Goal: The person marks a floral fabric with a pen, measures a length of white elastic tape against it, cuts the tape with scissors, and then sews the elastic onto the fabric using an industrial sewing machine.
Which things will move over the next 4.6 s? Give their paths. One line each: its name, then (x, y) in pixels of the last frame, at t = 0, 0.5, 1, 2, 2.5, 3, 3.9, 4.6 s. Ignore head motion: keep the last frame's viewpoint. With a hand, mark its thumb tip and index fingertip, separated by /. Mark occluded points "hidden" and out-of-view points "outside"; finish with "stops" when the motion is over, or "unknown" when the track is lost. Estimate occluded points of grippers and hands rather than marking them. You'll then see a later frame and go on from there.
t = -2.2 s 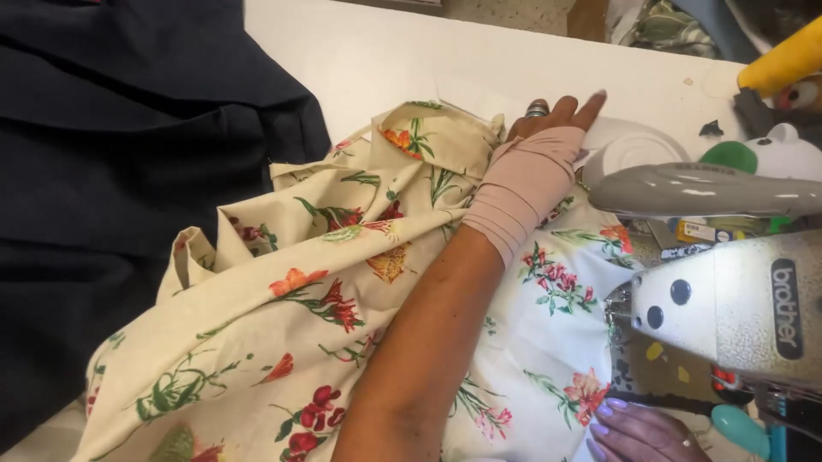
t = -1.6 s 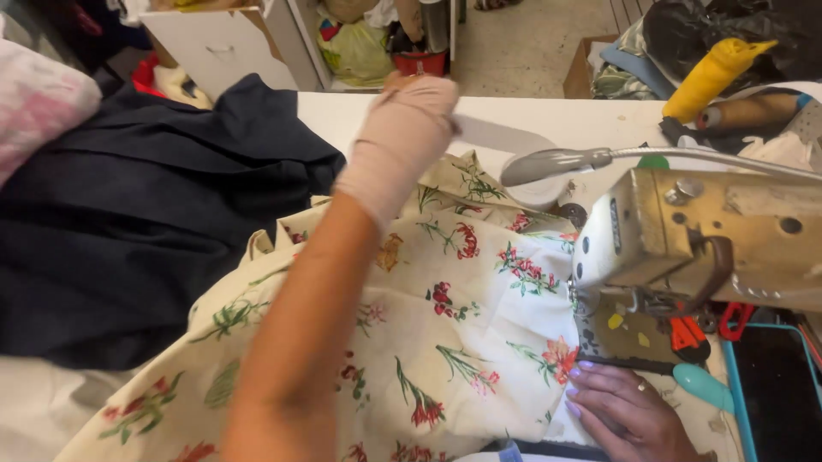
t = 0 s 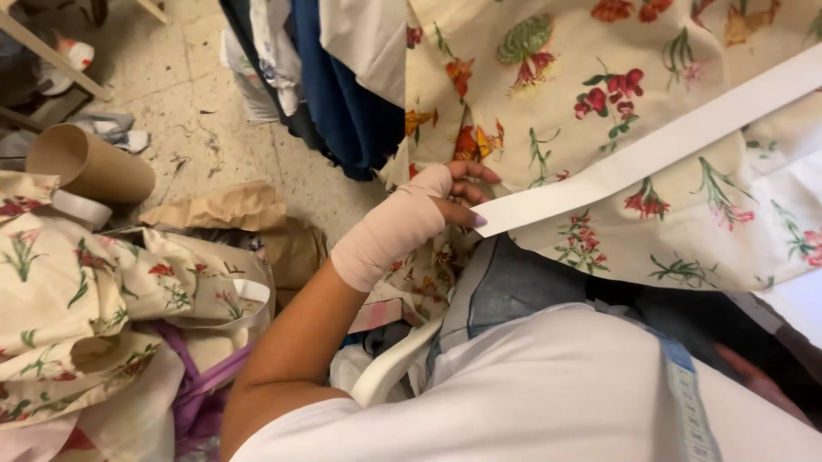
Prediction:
white elastic strip: (604, 177) (627, 180) (628, 168) (725, 82) (709, 88) (726, 80) (581, 72) (583, 128)
blue measuring tape: (685, 398) (685, 398) (685, 398) (567, 163) (546, 179) (553, 184) (501, 143) (527, 166)
left hand: (486, 222)/(497, 180) (497, 237)/(520, 221) (506, 195)/(523, 180) (540, 119)/(555, 93) (535, 114)/(544, 94) (543, 100)/(548, 82) (442, 70)/(434, 38) (410, 133)/(396, 115)

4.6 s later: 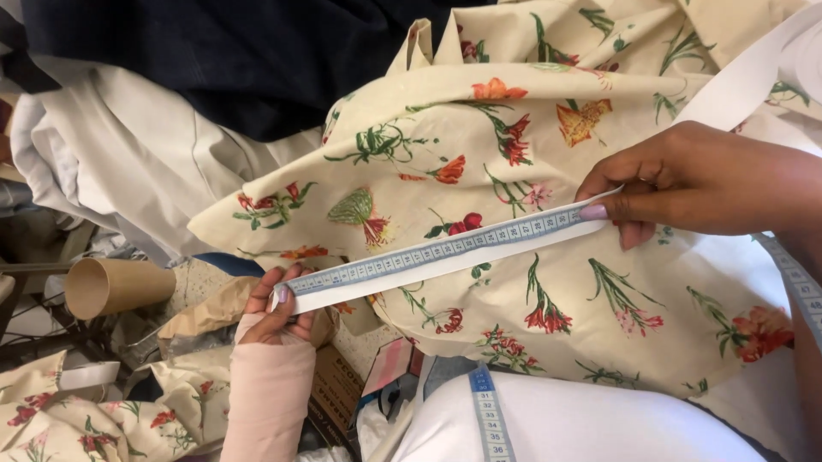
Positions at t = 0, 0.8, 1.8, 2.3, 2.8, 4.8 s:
white elastic strip: (443, 263) (578, 248) (405, 290) (555, 248) (556, 245) (533, 192)
blue measuring tape: (443, 249) (563, 236) (406, 310) (556, 234) (549, 435) (549, 435)
left hand: (288, 299)/(276, 275) (546, 236)/(555, 211) (544, 234)/(544, 228) (531, 238)/(540, 230) (539, 221)/(548, 218) (507, 177)/(515, 175)

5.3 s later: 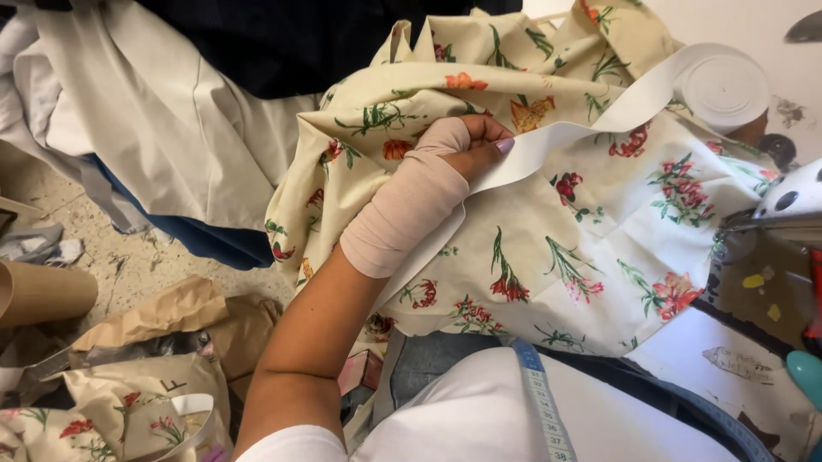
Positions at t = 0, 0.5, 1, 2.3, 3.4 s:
white elastic strip: (507, 167) (506, 172) (502, 180) (451, 237) (438, 239)
black-handled scissors: hidden (626, 280) (626, 260) (625, 255) (616, 249)
left hand: (507, 143)/(513, 140) (519, 141)/(520, 142) (512, 149)/(512, 155) (516, 149)/(511, 156) (500, 156)/(502, 162)
right hand: (737, 442)/(721, 367) (696, 343)/(619, 319) (664, 334)/(628, 264) (663, 326)/(642, 273) (660, 313)/(632, 263)

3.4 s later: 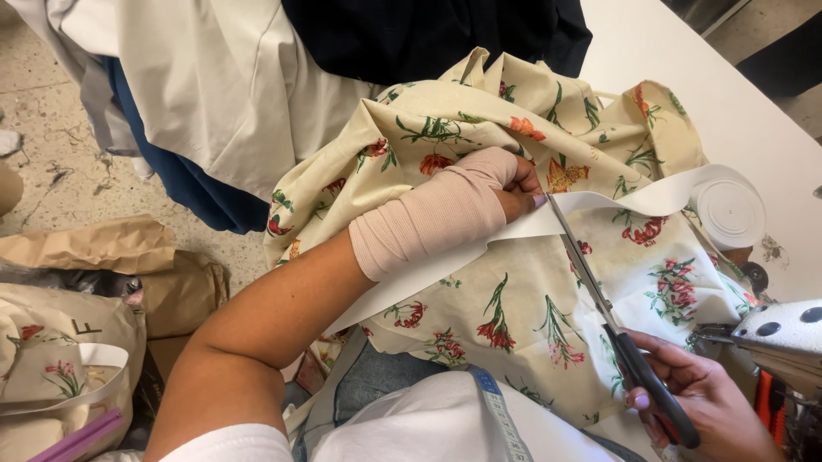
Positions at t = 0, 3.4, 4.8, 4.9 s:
cream floral fabric: (501, 250) (501, 250) (435, 197) (439, 202)
white elastic strip: (450, 261) (693, 252) (510, 257) (513, 269)
left hand: (537, 201)/(536, 207) (675, 275)/(680, 266) (600, 369)/(607, 358) (618, 376)/(622, 367)
right hand: (638, 393)/(619, 337) outside (603, 447)/(597, 435) (603, 454)/(599, 444)

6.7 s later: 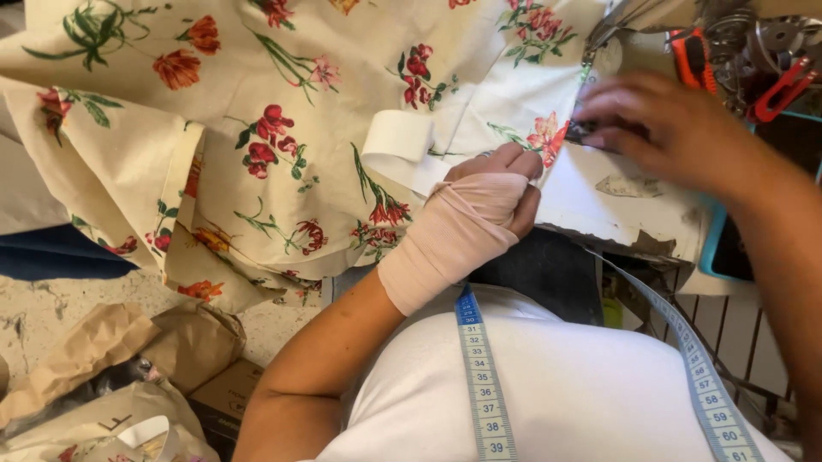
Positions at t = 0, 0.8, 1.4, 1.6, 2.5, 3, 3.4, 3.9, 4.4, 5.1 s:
cream floral fabric: (295, 128) (275, 151) (266, 173) (268, 168) (272, 156) (271, 143) (274, 146) (271, 141) (297, 122) (345, 100)
white elastic strip: (401, 149) (336, 144) (359, 127) (358, 133) (367, 138) (353, 125) (346, 120) (344, 120) (381, 137) (403, 148)
left hand: (528, 188)/(523, 181) (436, 173)/(449, 160) (456, 145)/(470, 140) (469, 174)/(478, 155) (466, 181)/(509, 162) (458, 150)/(465, 141) (457, 170)/(442, 134) (449, 154)/(465, 156) (514, 186)/(516, 172) (507, 207)/(521, 195)
right hand: (595, 142)/(578, 117) (537, 220)/(533, 188) (467, 276)/(451, 271) (468, 280)/(456, 277) (541, 215)/(523, 202) (540, 233)/(530, 216) (514, 224)/(518, 215) (514, 219)/(520, 215) (518, 223)/(533, 219) (524, 224)/(535, 212)

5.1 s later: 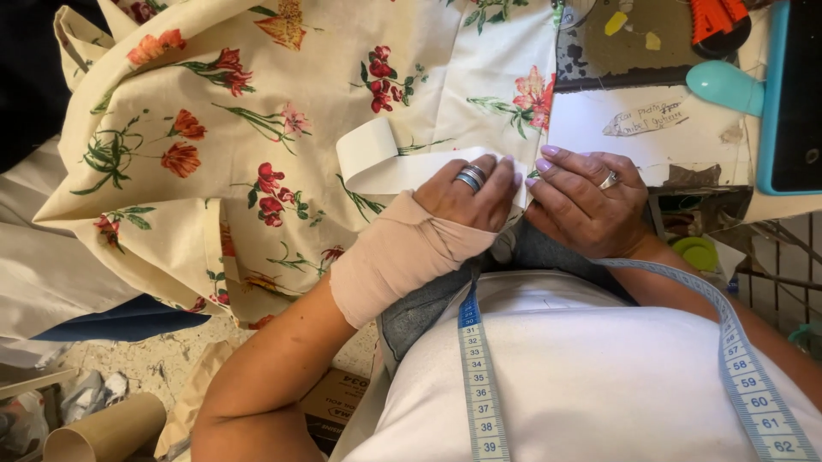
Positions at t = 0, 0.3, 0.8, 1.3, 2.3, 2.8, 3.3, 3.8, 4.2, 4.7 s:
cream floral fabric: (302, 141) (303, 132) (303, 131) (296, 141) (276, 158) (305, 127) (280, 154) (295, 168) (293, 184) (298, 186)
white elastic strip: (379, 162) (378, 160) (376, 158) (372, 155) (379, 161) (409, 130) (385, 158) (397, 159) (392, 163) (392, 164)
left hand: (498, 188)/(511, 172) (491, 185)/(506, 170) (494, 197)/(512, 177) (498, 190)/(511, 180) (513, 197)/(511, 193) (544, 168)/(548, 147) (515, 172)/(517, 166) (515, 194)/(521, 182) (509, 210)/(503, 199) (500, 200)/(502, 201)
right hand: (523, 200)/(532, 184) (522, 211)/(533, 182) (519, 213)/(532, 182) (530, 201)/(525, 198) (521, 165)/(516, 160) unknown

